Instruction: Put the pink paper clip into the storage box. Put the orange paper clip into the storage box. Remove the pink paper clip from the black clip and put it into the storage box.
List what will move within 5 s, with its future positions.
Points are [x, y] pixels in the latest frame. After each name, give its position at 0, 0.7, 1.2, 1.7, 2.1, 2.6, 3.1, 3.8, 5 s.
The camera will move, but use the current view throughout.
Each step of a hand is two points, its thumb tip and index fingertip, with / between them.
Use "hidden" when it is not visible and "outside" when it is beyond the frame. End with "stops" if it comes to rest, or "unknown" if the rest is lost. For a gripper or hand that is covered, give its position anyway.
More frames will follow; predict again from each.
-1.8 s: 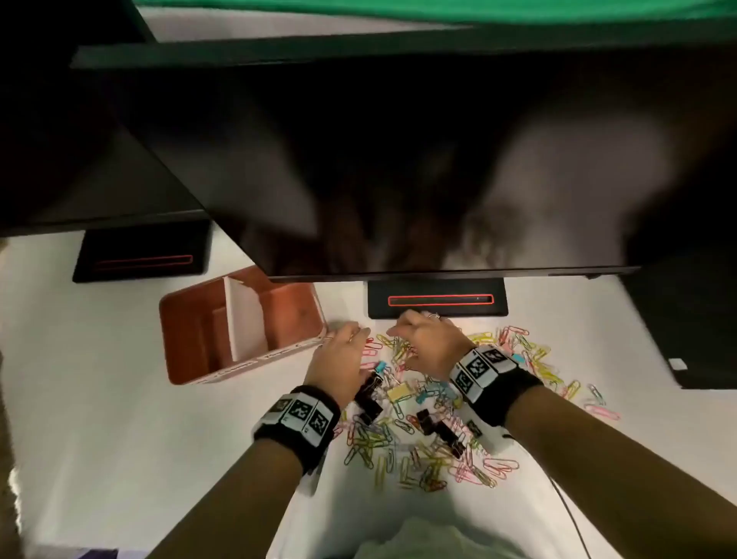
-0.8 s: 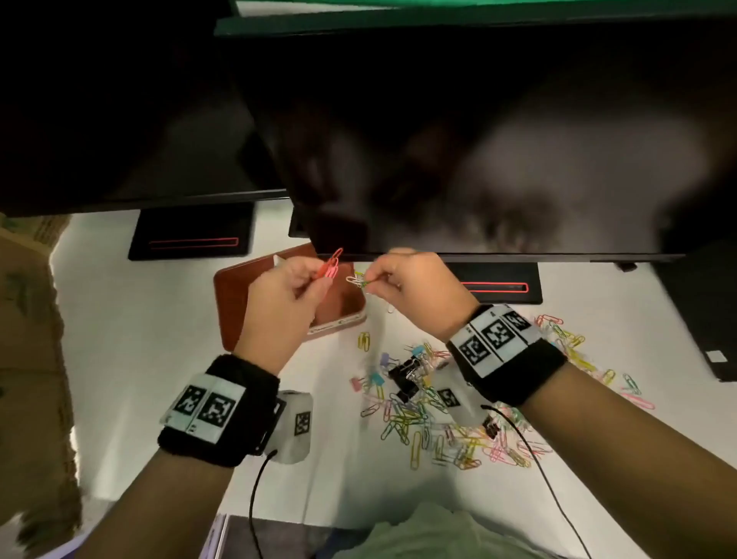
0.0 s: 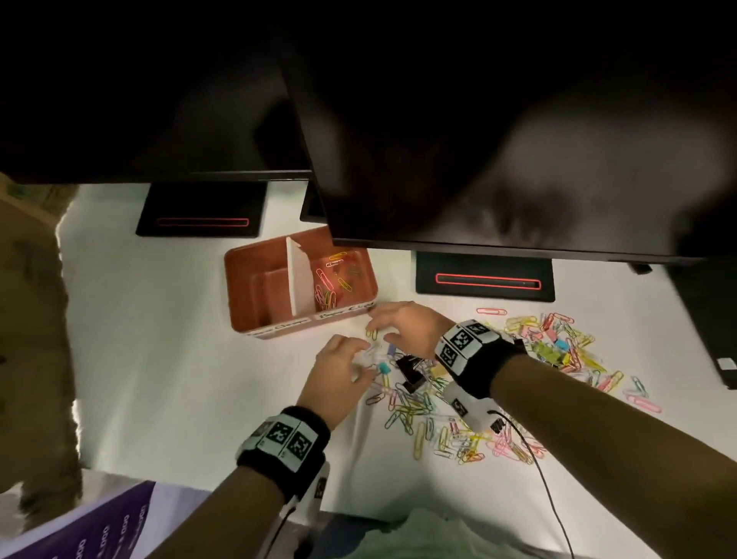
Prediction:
pink and orange paper clips: hidden hidden hidden hidden hidden [445, 346] [425, 320] [352, 281] [450, 299]
black binder clip: hidden hidden hidden hidden hidden hidden [411, 348] [337, 310] [387, 325]
left hand: [377, 368]/[372, 345] [372, 353]/[375, 351] [380, 392]/[388, 380] [382, 394]/[386, 392] [380, 390]/[381, 391] [379, 387]/[379, 387] [363, 345]/[365, 350] [305, 288]/[305, 290] [398, 346]/[399, 317]
right hand: [388, 333]/[366, 326] [404, 330]/[398, 330] [493, 318]/[490, 305] [477, 334]/[478, 335] [457, 350]/[456, 332] [451, 348]/[446, 343] [433, 329]/[426, 322] [363, 288]/[354, 280] [459, 307]/[460, 300]

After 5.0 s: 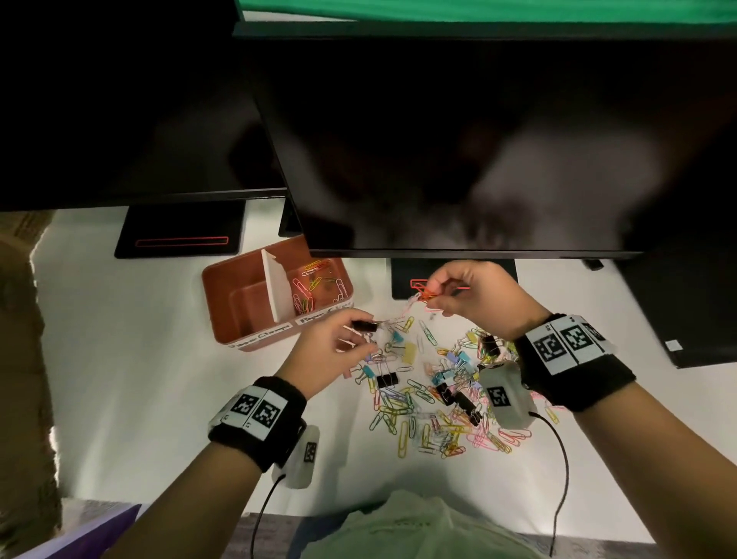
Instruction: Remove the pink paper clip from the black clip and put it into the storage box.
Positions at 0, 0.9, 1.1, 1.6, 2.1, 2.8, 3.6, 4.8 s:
pink and orange paper clips: [419, 297] [406, 319] [397, 320] [396, 304] [396, 298] [396, 298] [395, 297] [393, 293]
black binder clip: [364, 326] [362, 306] [360, 304] [359, 296] [361, 291] [364, 291] [368, 292] [362, 270]
small black binder clip: hidden [362, 342] [362, 339] [358, 330] [366, 319] [363, 316] [361, 319] [371, 299]
left hand: [376, 345]/[375, 318] [372, 326]/[374, 295] [364, 314]/[372, 295] [369, 300]/[373, 283] [362, 301]/[371, 275] [360, 299]/[370, 275] [366, 300]/[378, 281] [366, 297]/[371, 277]
right hand: [428, 304]/[428, 297] [413, 328]/[399, 303] [407, 328]/[401, 314] [372, 313]/[373, 308] [388, 306]/[386, 294] [387, 307]/[383, 300] [389, 300]/[385, 294] [380, 303]/[384, 291]

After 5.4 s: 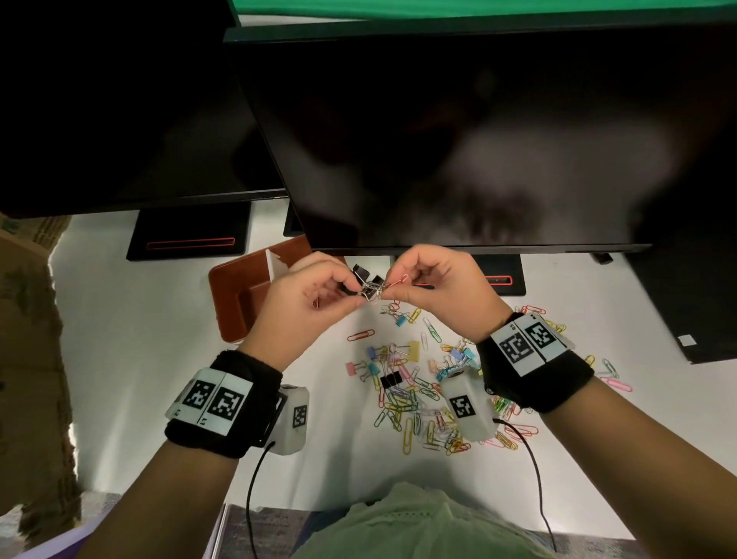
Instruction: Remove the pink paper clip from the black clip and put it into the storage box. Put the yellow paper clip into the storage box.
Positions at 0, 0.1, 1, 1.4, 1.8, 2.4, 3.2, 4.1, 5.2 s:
pink and orange paper clips: [397, 281] [398, 282] [410, 290] [318, 241] [305, 283] hidden hidden hidden hidden
black binder clip: [360, 273] [359, 270] [358, 342] stops
small black binder clip: [377, 282] [372, 281] [372, 342] [369, 330] [369, 330] [392, 317] [374, 335] stops
orange-red paper clip: [360, 335] [360, 335] [360, 335] [360, 335] [360, 335] [343, 341] hidden [325, 353] hidden
left hand: [364, 301]/[362, 287] [358, 296]/[360, 285] [370, 352]/[372, 337] [304, 315]/[307, 311] [341, 352]/[345, 324] [338, 355]/[345, 350] [330, 359]/[332, 358] [326, 363]/[324, 348] [374, 389]/[381, 376]
right hand: [382, 294]/[387, 282] [383, 295]/[388, 283] [400, 298]/[392, 287] [310, 242]/[299, 230] [372, 295]/[365, 288] [384, 324]/[384, 317] [422, 324]/[409, 303] [410, 328]/[400, 312] [443, 307]/[430, 295]

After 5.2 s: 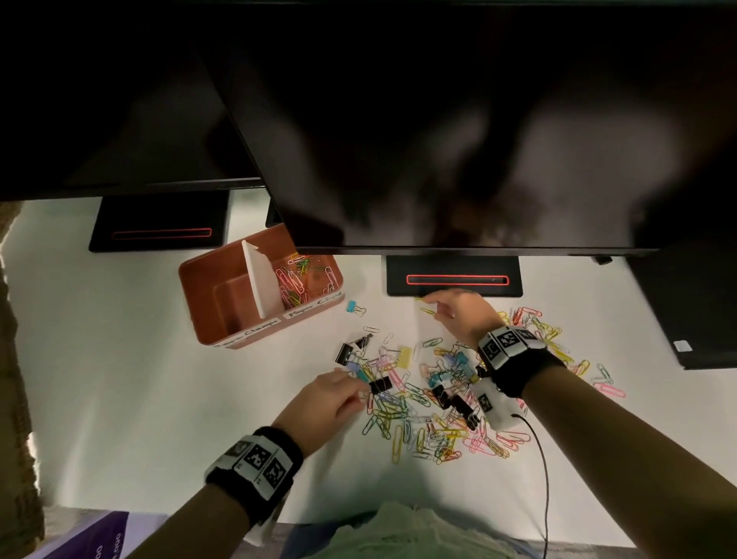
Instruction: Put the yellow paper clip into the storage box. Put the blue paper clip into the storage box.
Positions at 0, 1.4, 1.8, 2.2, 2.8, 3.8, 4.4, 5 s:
black binder clip: [344, 354] [344, 354] [344, 354] [344, 354] [344, 354] [339, 350] [320, 353] [318, 353]
small black binder clip: [362, 341] [362, 341] [362, 341] [362, 341] [362, 341] [362, 341] [362, 341] [344, 333]
blue binder clip: [352, 307] [352, 307] [352, 307] [352, 307] [352, 307] [352, 307] [344, 293] hidden
yellow paper clip: [428, 310] [426, 342] [420, 358] [422, 348] [425, 332] hidden hidden hidden
left hand: [363, 399]/[371, 384] [354, 391]/[354, 390] [350, 398]/[349, 401] [373, 415]/[377, 401] [352, 397]/[359, 385] [338, 360]/[353, 332] [322, 365]/[319, 344] [344, 342]/[343, 329]
right hand: [437, 309]/[423, 296] [432, 339]/[428, 338] [429, 350]/[423, 349] [427, 352]/[420, 350] [426, 336]/[423, 329] [369, 308]/[364, 289] [369, 305]/[366, 293] [356, 314]/[351, 304]

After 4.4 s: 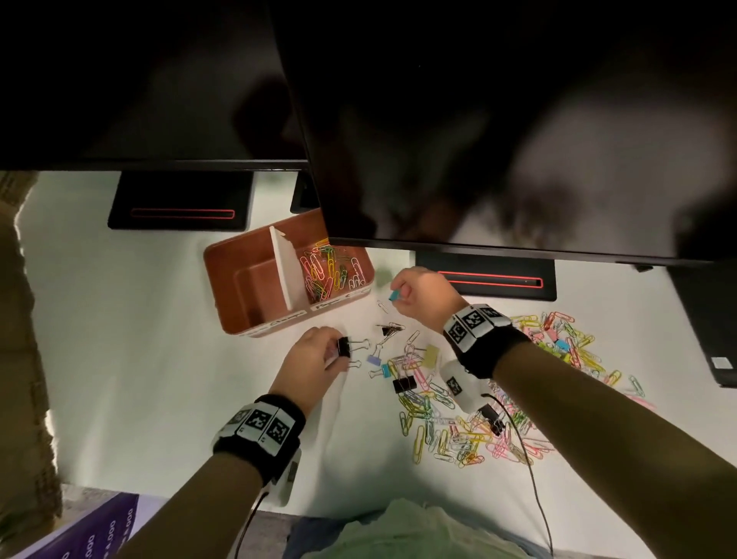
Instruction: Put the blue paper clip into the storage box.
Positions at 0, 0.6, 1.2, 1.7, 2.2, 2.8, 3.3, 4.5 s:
small black binder clip: [390, 330] [372, 330] [366, 334] stops
left hand: [346, 360]/[343, 338] [371, 338]/[370, 324] [421, 379]/[404, 351] [371, 371]/[370, 375] [420, 376]/[409, 348] [401, 362]/[397, 363] [392, 336]/[396, 312] [376, 361]/[377, 359]
right hand: [397, 300]/[393, 288] [382, 308]/[377, 298] [428, 319]/[413, 321] [419, 336]/[407, 327] [432, 346]/[425, 344] [429, 318]/[416, 311] [437, 323]/[430, 328] [438, 329]/[431, 330]

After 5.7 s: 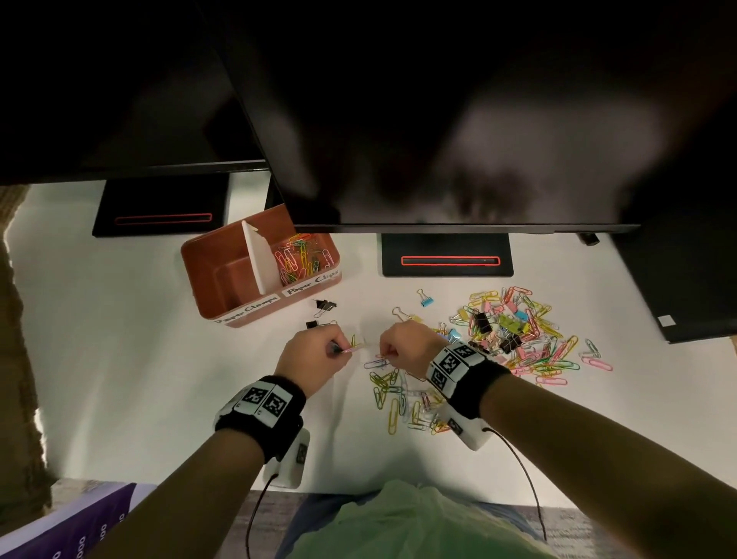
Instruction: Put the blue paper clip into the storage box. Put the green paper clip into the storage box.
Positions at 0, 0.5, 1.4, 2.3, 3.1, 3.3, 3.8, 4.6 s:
bunch of green and yellow paper clips: hidden hidden [387, 383] [388, 367] [294, 243] [278, 244] hidden hidden
bunch of mixed paper clips: hidden hidden [415, 391] [401, 366] [329, 239] [288, 242] hidden hidden
left hand: [350, 356]/[347, 355] [321, 315]/[310, 316] [399, 407]/[387, 342] [379, 364]/[381, 363] [293, 251]/[289, 246] [285, 253]/[280, 239] [390, 373]/[374, 362] [380, 388]/[389, 386]
right hand: [390, 352]/[383, 352] [362, 290]/[355, 292] [410, 408]/[408, 369] [400, 370]/[399, 361] [328, 249]/[318, 235] [290, 240]/[287, 236] [404, 367]/[401, 332] [419, 353]/[412, 355]

